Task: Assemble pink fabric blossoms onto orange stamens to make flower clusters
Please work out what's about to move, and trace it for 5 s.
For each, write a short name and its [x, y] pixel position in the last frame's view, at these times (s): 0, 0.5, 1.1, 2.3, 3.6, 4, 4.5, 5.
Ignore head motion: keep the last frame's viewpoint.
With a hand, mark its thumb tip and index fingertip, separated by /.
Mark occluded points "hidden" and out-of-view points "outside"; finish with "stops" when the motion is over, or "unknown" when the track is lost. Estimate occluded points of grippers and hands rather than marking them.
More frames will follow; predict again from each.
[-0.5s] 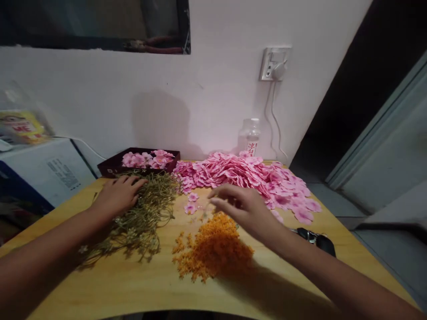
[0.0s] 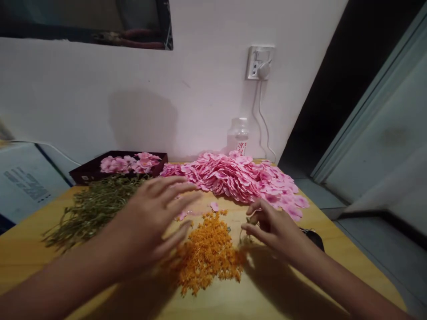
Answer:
green branched stem sprig: [246, 236] [254, 241] stops
large pink fabric blossom: hidden [283, 195] [261, 185] [252, 191] [253, 190] [254, 188] [249, 190] [246, 192]
small pink fabric blossom: hidden hidden hidden hidden hidden hidden [236, 188] [245, 191]
left hand: [185, 224]/[203, 196] [253, 204]/[237, 210] [250, 187]/[247, 184] [181, 166]/[184, 166] [176, 189]/[173, 187] [171, 186]/[172, 185] [235, 191]/[235, 191] [243, 196]/[243, 194]
right hand: [243, 226]/[244, 221] [278, 202]/[277, 191] [261, 180]/[268, 185] [257, 189]/[257, 188] [257, 189]/[258, 189] [259, 188]/[260, 188] [253, 192]/[262, 191] [254, 191]/[255, 187]

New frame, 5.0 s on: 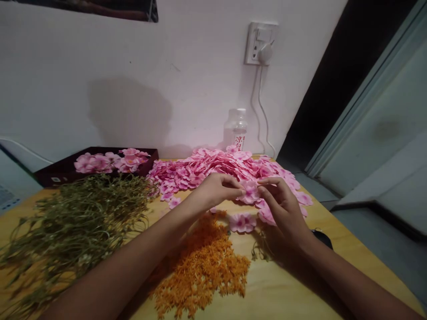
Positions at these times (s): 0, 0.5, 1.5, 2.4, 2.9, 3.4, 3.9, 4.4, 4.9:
large pink fabric blossom: [250, 191] [247, 191] [239, 185] [237, 185] [237, 185] [236, 185] [238, 187] [247, 192] [249, 192]
small pink fabric blossom: [249, 190] [247, 190] [239, 184] [236, 184] [236, 184] [236, 184] [237, 186] [248, 189] [250, 191]
orange plastic stamen: hidden hidden hidden [247, 211] [252, 205] [254, 194] [255, 190] [253, 191] [254, 193]
left hand: [246, 195]/[246, 193] [245, 194]/[237, 187] [237, 182]/[231, 174] [235, 181]/[228, 173] [234, 182]/[228, 173] [233, 182]/[227, 173] [235, 184]/[230, 175] [250, 187]/[240, 181] [253, 191]/[243, 181]
right hand: [259, 190]/[260, 185] [255, 194]/[261, 188] [246, 201]/[249, 201] [246, 210]/[254, 213] [252, 199]/[262, 203] [251, 197]/[249, 194] [257, 190]/[259, 190] [254, 195]/[257, 196] [253, 198]/[257, 193]

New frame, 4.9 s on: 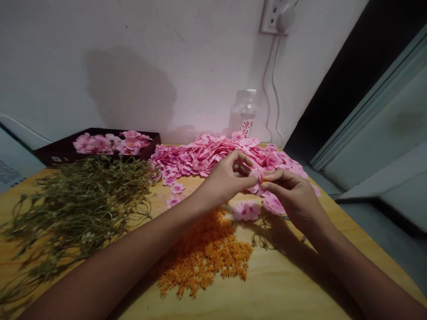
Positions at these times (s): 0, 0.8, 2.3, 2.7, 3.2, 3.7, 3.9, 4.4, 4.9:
green branched stem sprig: [264, 238] [264, 238] [264, 238] [264, 238] [264, 238] [274, 236] [263, 185] [258, 192] [256, 194]
large pink fabric blossom: [258, 180] [258, 181] [260, 181] [265, 180] [266, 180] [279, 169] [282, 164] [274, 173] [273, 176]
left hand: [262, 178]/[251, 168] [262, 178]/[250, 169] [256, 173]/[258, 171] [261, 186]/[260, 186] [267, 194]/[263, 192] [274, 216]/[274, 218] [259, 180]/[257, 181] stops
right hand: [261, 186]/[266, 181] [264, 182]/[266, 179] [263, 186]/[267, 173] [266, 182]/[270, 173] [266, 184]/[274, 178] [274, 177]/[288, 174] [278, 175]/[293, 174] [272, 179]/[290, 179] [271, 178]/[291, 182]

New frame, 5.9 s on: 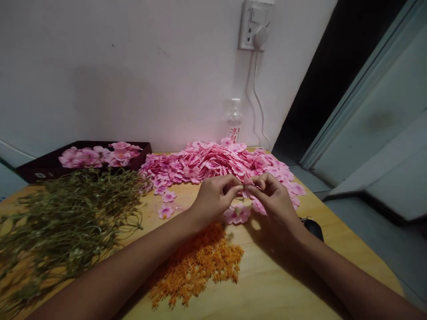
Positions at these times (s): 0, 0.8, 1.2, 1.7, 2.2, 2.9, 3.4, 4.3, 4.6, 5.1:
green branched stem sprig: [240, 201] [240, 240] stops
large pink fabric blossom: [248, 185] [235, 246] stops
large pink fabric blossom: [232, 215] [235, 211] [240, 194] [240, 190] [236, 191] [237, 188] [238, 188] [219, 164] [219, 166] [232, 175]
small pink fabric blossom: [169, 197] [169, 197] [170, 196] [185, 188] [232, 187] [237, 186] [238, 186] [220, 163] [221, 165] [234, 172]
orange plastic stamen: hidden hidden hidden hidden hidden hidden hidden hidden [218, 207] [239, 175]
left hand: [243, 187]/[243, 191] [184, 164]/[177, 174] [165, 197]/[168, 194] [181, 191]/[180, 189] [235, 196]/[232, 185] [237, 187]/[233, 177] [237, 187]/[232, 177] [222, 164]/[217, 158] [223, 166]/[218, 160] [235, 175]/[228, 166]
right hand: [247, 185]/[264, 190] [239, 204]/[242, 208] [246, 191]/[245, 192] [249, 189]/[241, 191] [238, 192]/[236, 187] [243, 188]/[245, 187] [243, 188]/[246, 188] [219, 217]/[214, 218] [219, 205]/[223, 209] [239, 176]/[241, 179]

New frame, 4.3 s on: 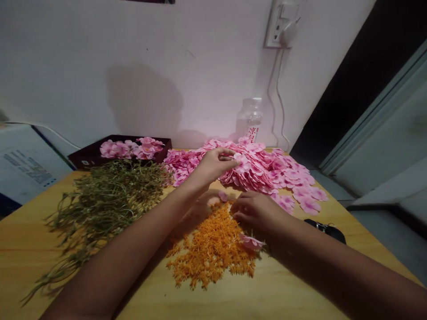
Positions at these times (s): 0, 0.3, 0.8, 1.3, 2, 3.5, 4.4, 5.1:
green branched stem sprig: [261, 236] [261, 236] [261, 236] [261, 236] [261, 236] [260, 193] [257, 189] [256, 188]
large pink fabric blossom: [252, 243] [252, 243] [252, 243] [252, 243] [252, 243] [272, 199] [255, 197] [256, 196]
large pink fabric blossom: [242, 163] [241, 164] [255, 173] [258, 174] [269, 181] [292, 167] [291, 174] [287, 174]
small pink fabric blossom: [241, 162] [242, 163] [255, 172] [257, 172] [268, 180] hidden hidden hidden
orange plastic stamen: hidden [236, 204] [260, 174] [258, 176] hidden hidden hidden hidden
left hand: [243, 163]/[238, 157] [244, 165]/[238, 158] [256, 174]/[248, 165] [260, 177]/[253, 167] [262, 182]/[261, 179] [264, 187]/[265, 188] [266, 178]/[262, 178] [266, 177]/[262, 177]
right hand: [237, 214]/[232, 214] [237, 202]/[240, 207] [260, 176]/[261, 179] [258, 177]/[261, 182] [268, 179]/[274, 175] [283, 174]/[293, 169] [281, 176]/[299, 172] [280, 175]/[297, 173]

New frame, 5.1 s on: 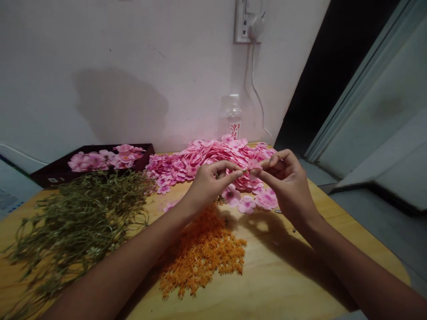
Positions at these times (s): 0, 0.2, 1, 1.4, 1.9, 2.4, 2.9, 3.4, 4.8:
green branched stem sprig: [235, 186] [235, 185] [238, 189] [243, 227] [243, 227] [243, 227] [243, 227] [243, 227] hidden
large pink fabric blossom: [232, 195] [233, 193] [248, 202] [260, 229] stops
large pink fabric blossom: [254, 170] [253, 170] [252, 181] [252, 221] stops
large pink fabric blossom: [246, 204] [246, 204] [245, 208] [244, 210] [241, 187] [241, 185] [244, 186] [242, 178] [217, 159]
small pink fabric blossom: hidden hidden hidden hidden hidden hidden hidden [238, 173] [219, 157]
left hand: [244, 174]/[241, 174] [245, 174]/[242, 175] [247, 183]/[247, 184] [246, 206]/[253, 208] [169, 196]/[162, 192] [164, 196]/[162, 191] [171, 180]/[168, 180] [240, 184]/[237, 170] [219, 155]/[209, 152]
right hand: [255, 170]/[272, 166] [255, 172]/[271, 167] [255, 169]/[256, 175] [250, 205]/[244, 204] [246, 189]/[250, 187] [246, 182]/[248, 181] [246, 180]/[253, 175] [248, 176]/[243, 172] [230, 197]/[225, 201]

